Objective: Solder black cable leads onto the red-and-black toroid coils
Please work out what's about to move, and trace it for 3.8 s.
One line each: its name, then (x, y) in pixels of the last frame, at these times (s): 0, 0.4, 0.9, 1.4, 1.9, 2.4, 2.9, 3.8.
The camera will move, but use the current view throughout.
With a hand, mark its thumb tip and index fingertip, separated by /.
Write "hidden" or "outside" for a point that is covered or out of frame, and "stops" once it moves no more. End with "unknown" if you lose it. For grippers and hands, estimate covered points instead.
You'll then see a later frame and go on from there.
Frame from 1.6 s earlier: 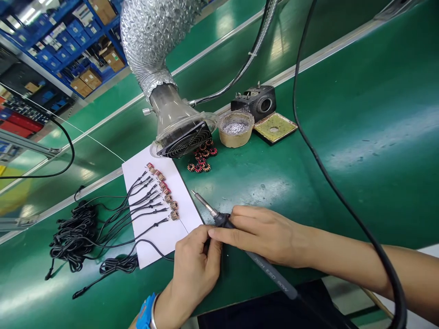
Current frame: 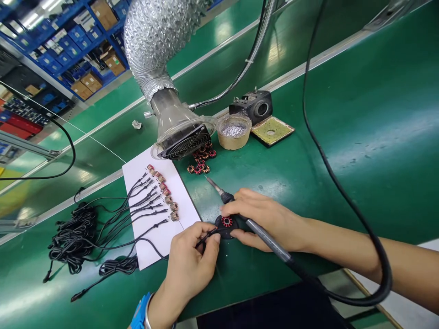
soldering iron: (252, 226) (252, 233) (254, 222) (229, 214) (234, 222) (232, 217) (230, 211) (232, 229)
red-and-black toroid coil: (227, 221) (228, 229) (231, 232) (219, 229) (221, 229) (216, 224) (214, 227) hidden
coiled black cable: (123, 265) (122, 266) (120, 270) (100, 287) (103, 284) (103, 280) (100, 279) (100, 283)
left hand: (216, 235)/(218, 234) (224, 235)/(223, 223) (226, 239)/(225, 223) (206, 244)/(211, 241) (203, 236)/(210, 233) (202, 237)/(207, 230) (197, 236)/(202, 230) (201, 239)/(207, 237)
right hand: (235, 226)/(226, 220) (235, 227)/(227, 228) (239, 233)/(230, 222) (215, 240)/(207, 218) (219, 230)/(203, 227) (214, 227)/(199, 217) (220, 233)/(198, 210) (215, 232)/(201, 236)

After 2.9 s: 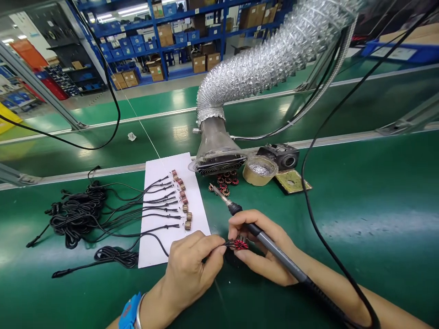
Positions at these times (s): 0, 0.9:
soldering iron: (261, 235) (263, 251)
right hand: (241, 253)/(233, 224) (239, 249)/(234, 247)

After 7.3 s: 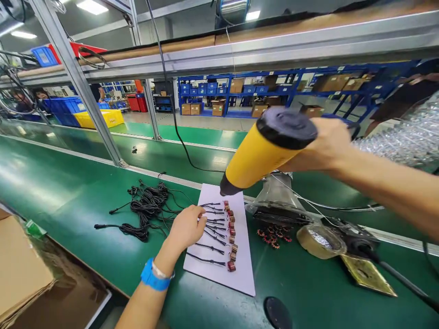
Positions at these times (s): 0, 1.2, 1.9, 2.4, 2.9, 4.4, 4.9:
yellow heat gun: (264, 151) (225, 160) (225, 159) (229, 162) (229, 162) (232, 168) (234, 168)
left hand: (204, 218)/(206, 215) (201, 221)/(205, 214) (201, 221)/(206, 216) (201, 221)/(206, 217) (201, 221)/(206, 216) (200, 223)/(206, 218) (206, 224)/(210, 225)
right hand: (269, 154)/(277, 145) (239, 164)/(242, 153) (237, 162)/(242, 152) (239, 166)/(246, 156) (240, 167)/(244, 156) (241, 173)/(244, 161) (243, 176)/(244, 162)

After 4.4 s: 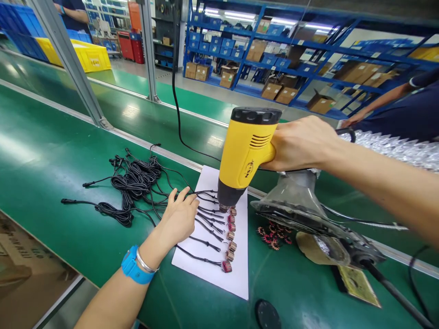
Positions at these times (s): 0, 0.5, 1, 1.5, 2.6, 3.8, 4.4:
yellow heat gun: (247, 152) (250, 152) (249, 157) (250, 159) (252, 165) (256, 174) (251, 181)
left hand: (193, 211)/(200, 205) (200, 212)/(204, 213) (202, 212)/(204, 216) (199, 214)/(205, 217) (188, 205)/(200, 204) (182, 212)/(196, 215) (183, 217)/(196, 221)
right hand: (258, 161)/(264, 145) (261, 164)/(265, 145) (261, 167)/(264, 151) (264, 168)/(269, 153) (267, 175)/(272, 155) (268, 185)/(270, 161) (265, 188)/(276, 170)

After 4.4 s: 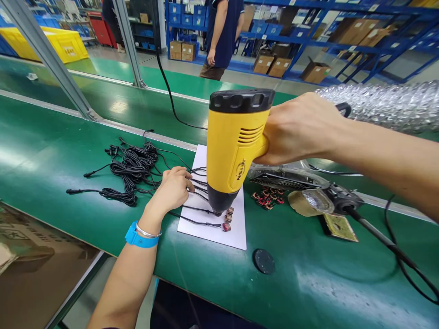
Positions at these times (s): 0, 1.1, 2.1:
yellow heat gun: (237, 146) (243, 157) (252, 153)
left hand: (181, 191)/(194, 193) (182, 191)/(195, 195) (203, 218)/(201, 222)
right hand: (249, 150)/(259, 132) (258, 155)/(260, 141) (264, 155)/(270, 138)

